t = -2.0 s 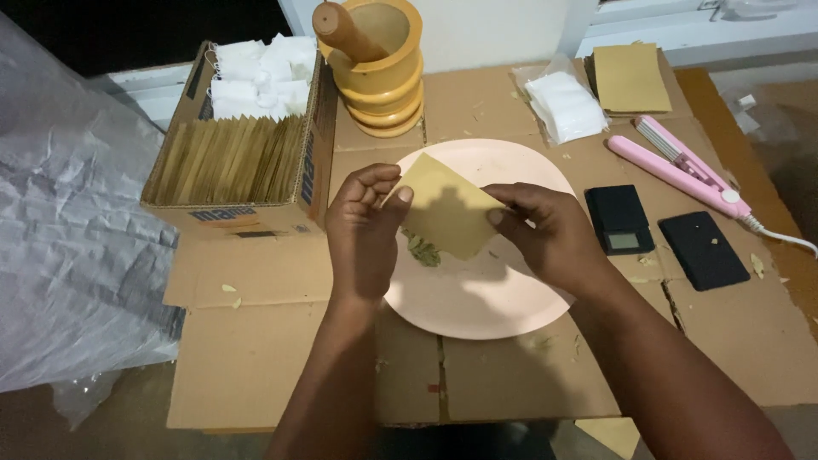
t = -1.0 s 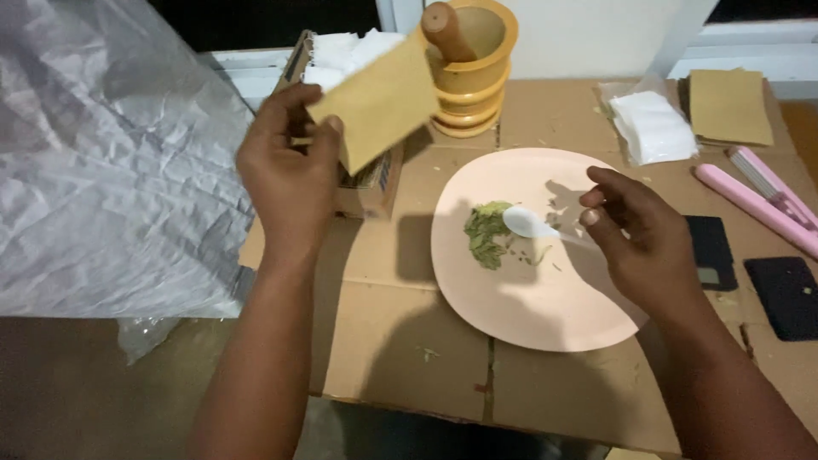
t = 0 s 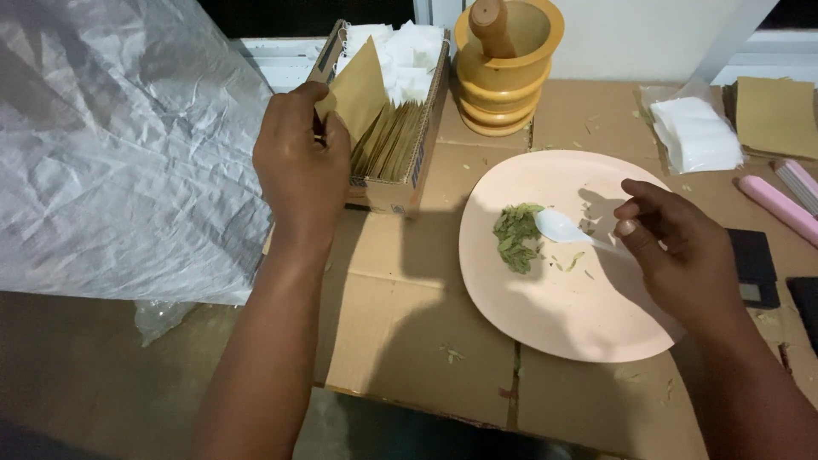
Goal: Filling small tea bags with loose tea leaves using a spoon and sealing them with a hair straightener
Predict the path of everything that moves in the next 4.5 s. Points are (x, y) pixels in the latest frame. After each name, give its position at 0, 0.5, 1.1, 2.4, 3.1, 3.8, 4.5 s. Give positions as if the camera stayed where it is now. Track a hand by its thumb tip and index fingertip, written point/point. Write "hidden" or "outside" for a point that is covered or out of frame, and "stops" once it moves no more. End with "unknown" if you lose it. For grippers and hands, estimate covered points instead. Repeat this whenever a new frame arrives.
brown paper envelope: (354, 93) (361, 97) (370, 113) hidden hidden hidden hidden
left hand: (320, 118)/(325, 90) (326, 119)/(333, 89) (344, 142)/(352, 130) (354, 138)/(371, 122) (355, 149)/(376, 136) (376, 129)/(372, 131) (374, 137)/(380, 133)

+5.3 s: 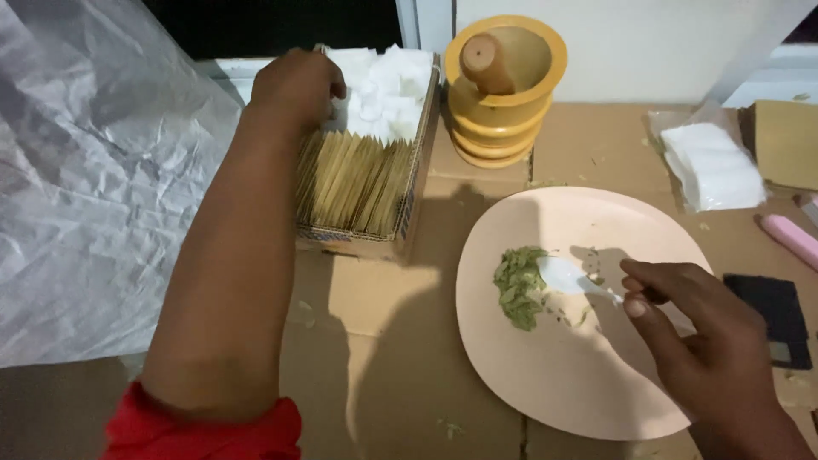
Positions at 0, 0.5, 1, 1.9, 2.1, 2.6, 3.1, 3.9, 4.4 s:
white tea bag: hidden hidden (358, 105) (487, 227) (522, 256) (583, 298) (597, 309) (592, 314) (596, 317)
left hand: (314, 108)/(340, 99) (317, 124)/(333, 114) (331, 86)/(337, 81) (449, 210)/(465, 191) (503, 248)/(512, 238) (565, 293)/(568, 287) (573, 305)/(578, 283) (578, 314)/(586, 296) (572, 306)/(581, 283)
right hand: (633, 300)/(627, 268) (633, 310)/(627, 281) (656, 308)/(643, 275) (671, 310)/(666, 281) (658, 309)/(659, 281) (625, 315)/(631, 283) (626, 310)/(625, 286) (620, 318)/(622, 294) (628, 320)/(626, 293)

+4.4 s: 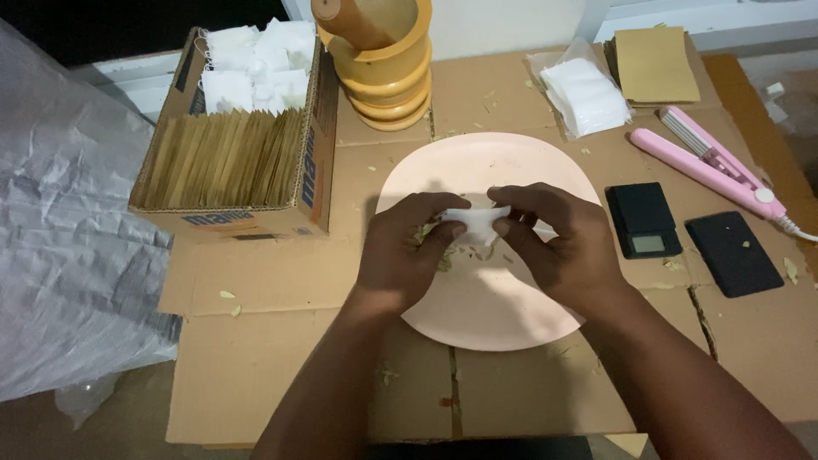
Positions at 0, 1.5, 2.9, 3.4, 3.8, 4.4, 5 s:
left hand: (457, 220)/(462, 199) (458, 225)/(458, 201) (447, 224)/(462, 218) stops
right hand: (502, 220)/(494, 196) (517, 216)/(508, 182) (707, 234)/(691, 208) (711, 209)/(691, 180) (713, 218)/(688, 195) (715, 214)/(692, 194) (718, 211)/(694, 194)

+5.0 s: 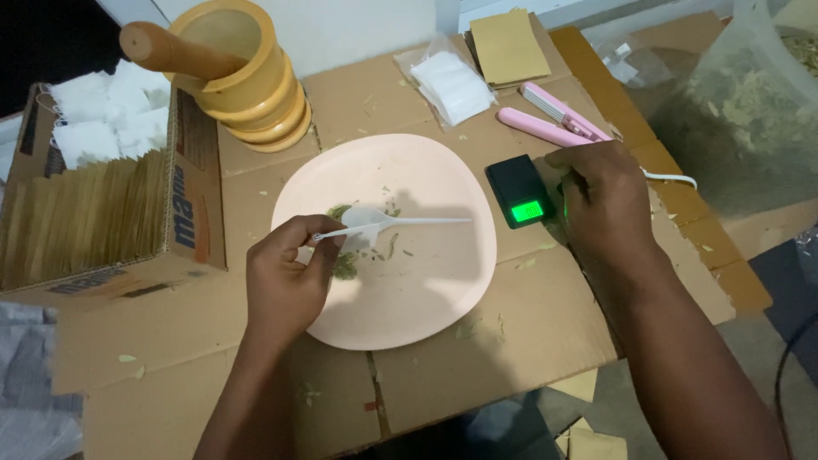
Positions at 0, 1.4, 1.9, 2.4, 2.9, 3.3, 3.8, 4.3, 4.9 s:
white tea bag: (355, 235) (355, 235) (360, 233) (367, 237) (528, 143) (521, 159) (510, 169) stops
left hand: (332, 237)/(341, 226) (332, 236)/(341, 224) (333, 233)/(340, 220) (354, 242)/(351, 230) (346, 238)/(345, 225) (346, 237)/(344, 225) (348, 237)/(344, 226) (336, 230)/(334, 218) (338, 231)/(334, 220)
right hand: (573, 168)/(551, 158) (573, 170)/(549, 157) (546, 168)/(535, 163) (398, 229)/(384, 225) (555, 133)/(550, 139) (545, 146)/(544, 154) (549, 147)/(543, 142) (586, 143)/(580, 128) (585, 142)/(578, 129)

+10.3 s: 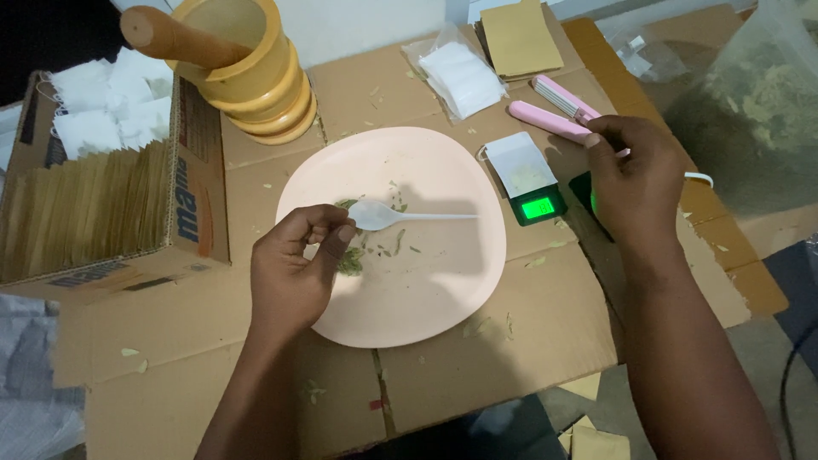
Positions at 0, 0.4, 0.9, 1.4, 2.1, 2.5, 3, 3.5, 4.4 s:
white tea bag: (520, 165) (520, 165) (520, 165) (520, 165) (520, 165) (521, 167) (510, 156) (372, 217) (323, 216)
left hand: (347, 229)/(344, 221) (346, 228)/(346, 220) (347, 228)/(346, 219) (348, 227)/(347, 221) (342, 227)/(342, 219) (341, 226)/(341, 218) (339, 227)/(341, 217) (353, 229)/(341, 196) (302, 212)/(305, 203)
right hand: (593, 138)/(586, 123) (594, 138)/(585, 124) (595, 138)/(586, 123) (594, 141)/(586, 124) (507, 127)/(499, 137) (504, 131)/(501, 138) (505, 112)/(509, 121) (405, 181)/(394, 183) (488, 127)/(481, 118)

